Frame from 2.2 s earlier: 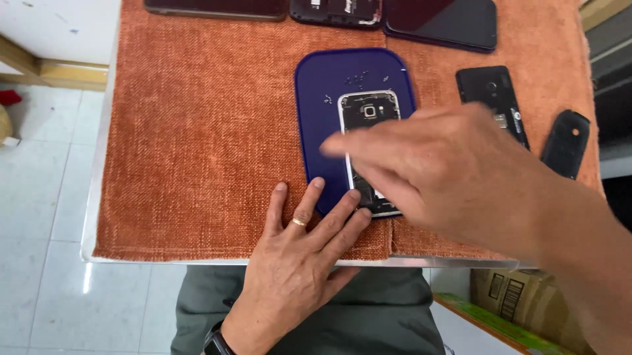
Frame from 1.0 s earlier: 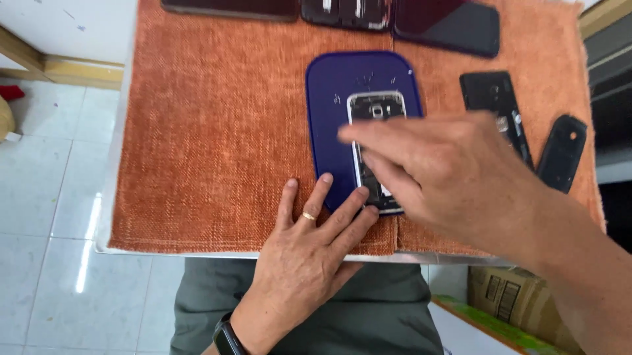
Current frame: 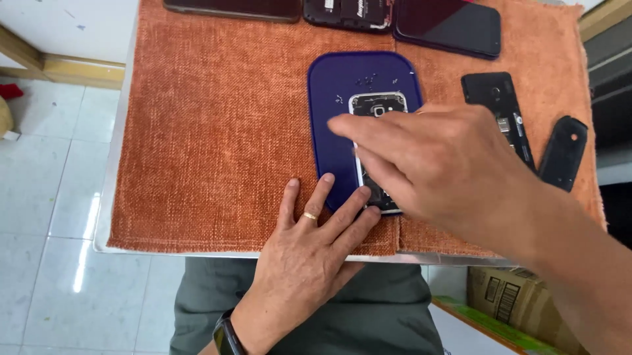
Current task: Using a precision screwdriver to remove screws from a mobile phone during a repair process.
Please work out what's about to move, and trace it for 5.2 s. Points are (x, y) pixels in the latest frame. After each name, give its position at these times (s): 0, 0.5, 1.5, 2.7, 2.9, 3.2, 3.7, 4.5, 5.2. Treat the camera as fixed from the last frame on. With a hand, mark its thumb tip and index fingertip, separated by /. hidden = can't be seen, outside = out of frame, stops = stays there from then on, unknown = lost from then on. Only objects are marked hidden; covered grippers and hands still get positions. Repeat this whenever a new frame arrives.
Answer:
left hand: (362, 264)/(376, 209) (360, 265)/(376, 209) (362, 265)/(376, 209) (362, 264)/(378, 208) (363, 265)/(377, 209) (362, 264)/(379, 208) (338, 275)/(339, 219) (382, 262)/(385, 222) (389, 265)/(379, 227)
right hand: (359, 147)/(338, 126) (359, 150)/(335, 133) (362, 138)/(356, 143) (381, 165)/(341, 137) (379, 165)/(336, 140) (370, 159)/(343, 131) (360, 151)/(345, 116) (369, 157)/(345, 125) (372, 151)/(340, 122)

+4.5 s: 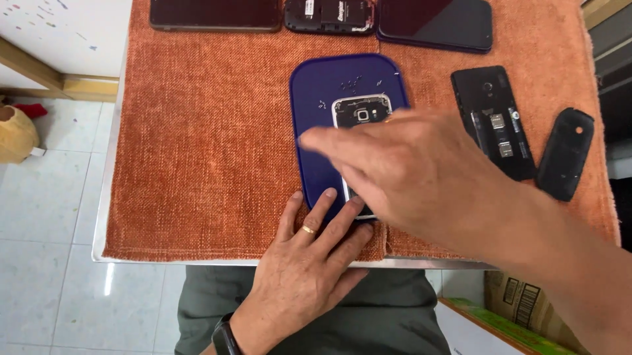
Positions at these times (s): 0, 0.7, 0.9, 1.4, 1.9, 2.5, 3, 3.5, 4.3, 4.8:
gold precision screwdriver: hidden hidden hidden hidden (365, 74) (367, 80) (376, 77) (372, 75) (377, 71) (382, 70)
tiny silver screw: hidden hidden hidden hidden (322, 89) hidden hidden (316, 103) stops
left hand: (369, 268)/(369, 227) (378, 270)/(364, 232) (377, 269)/(363, 232) (376, 269)/(365, 238) (376, 256)/(367, 238) (372, 247)/(365, 235) (318, 230)/(308, 207) (325, 117)/(319, 100) (323, 111)/(322, 102) (325, 107)/(319, 102)
right hand: (338, 165)/(310, 134) (343, 158)/(308, 131) (334, 160)/(306, 137) (339, 162)/(320, 135) (367, 58)/(375, 7) (360, 72)/(367, 26) (367, 66)/(380, 10) (364, 55)/(383, 2) (370, 48)/(385, 4) (371, 49)/outside

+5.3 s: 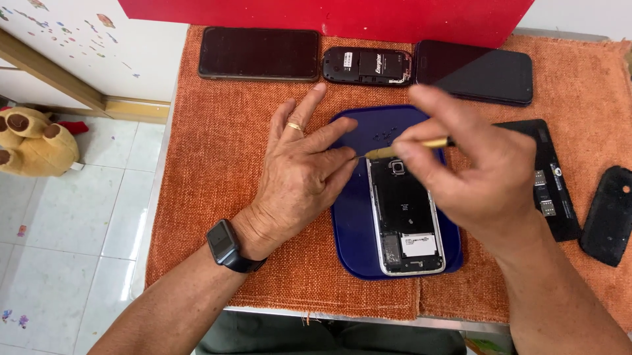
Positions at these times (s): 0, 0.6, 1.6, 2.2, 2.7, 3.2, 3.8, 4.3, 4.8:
gold precision screwdriver: (410, 148) (438, 169) (455, 238) (450, 241) (424, 241) (424, 233) (406, 244) stops
tiny silver screw: (354, 159) (361, 179) stops
left hand: (360, 158)/(353, 157) (339, 217)/(337, 213) (409, 319)/(401, 298) stops
right hand: (397, 140)/(420, 91) (423, 158)/(455, 104) (435, 228)/(447, 191) (430, 233)/(431, 198) (413, 240)/(384, 200) (409, 239)/(377, 202) (412, 234)/(373, 202) (399, 229)/(378, 203) (397, 239)/(375, 207)

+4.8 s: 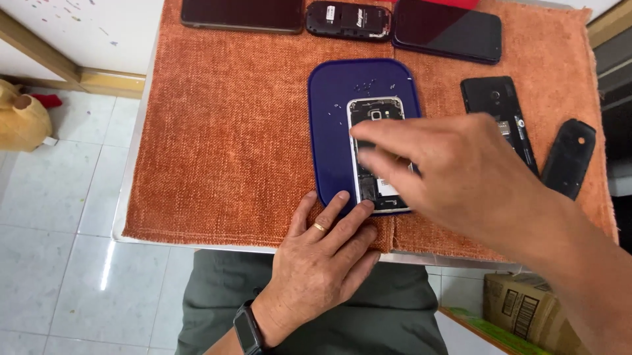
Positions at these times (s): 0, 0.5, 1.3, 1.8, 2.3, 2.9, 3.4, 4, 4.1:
left hand: (379, 253)/(373, 232) (401, 249)/(372, 237) (406, 243)/(367, 234) (401, 242)/(366, 235) (398, 245)/(366, 240) (406, 252)/(368, 231) (412, 256)/(363, 239) (409, 258)/(363, 237) (408, 260)/(364, 233)
right hand: (370, 162)/(350, 132) (383, 158)/(342, 128) (388, 148)/(360, 111) (379, 169)/(347, 134) (380, 159)/(353, 131) (369, 160)/(353, 134) (389, 158)/(348, 133) (385, 150)/(352, 140) (388, 155)/(356, 144)

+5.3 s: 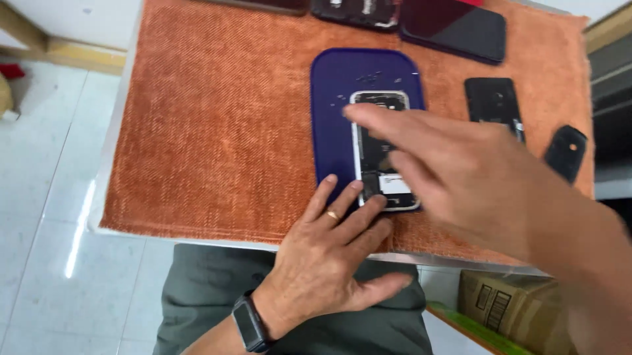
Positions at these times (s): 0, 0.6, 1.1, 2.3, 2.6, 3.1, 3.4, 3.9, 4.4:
left hand: (412, 277)/(389, 224) (397, 251)/(383, 225) (393, 242)/(383, 226) (374, 244)/(371, 232) (394, 253)/(395, 221) (403, 248)/(394, 221) (412, 250)/(392, 224) (402, 248)/(389, 224) (401, 249)/(388, 227)
right hand: (394, 157)/(353, 117) (396, 145)/(363, 122) (384, 145)/(370, 120) (387, 134)/(380, 114) (387, 138)/(368, 115) (391, 148)/(388, 138) (386, 140)/(378, 135) (396, 150)/(379, 157) (383, 141)/(383, 142)

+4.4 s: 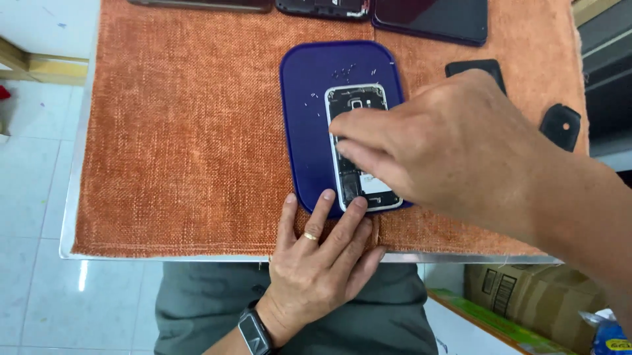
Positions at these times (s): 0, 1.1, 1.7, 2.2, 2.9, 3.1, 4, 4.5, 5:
right hand: (354, 139)/(354, 140) (342, 147)/(317, 124) (370, 127)/(350, 110) (376, 143)/(339, 103) (362, 146)/(332, 121) (357, 145)/(347, 116) (371, 159)/(323, 121) (365, 149)/(332, 108) (370, 156)/(320, 114)

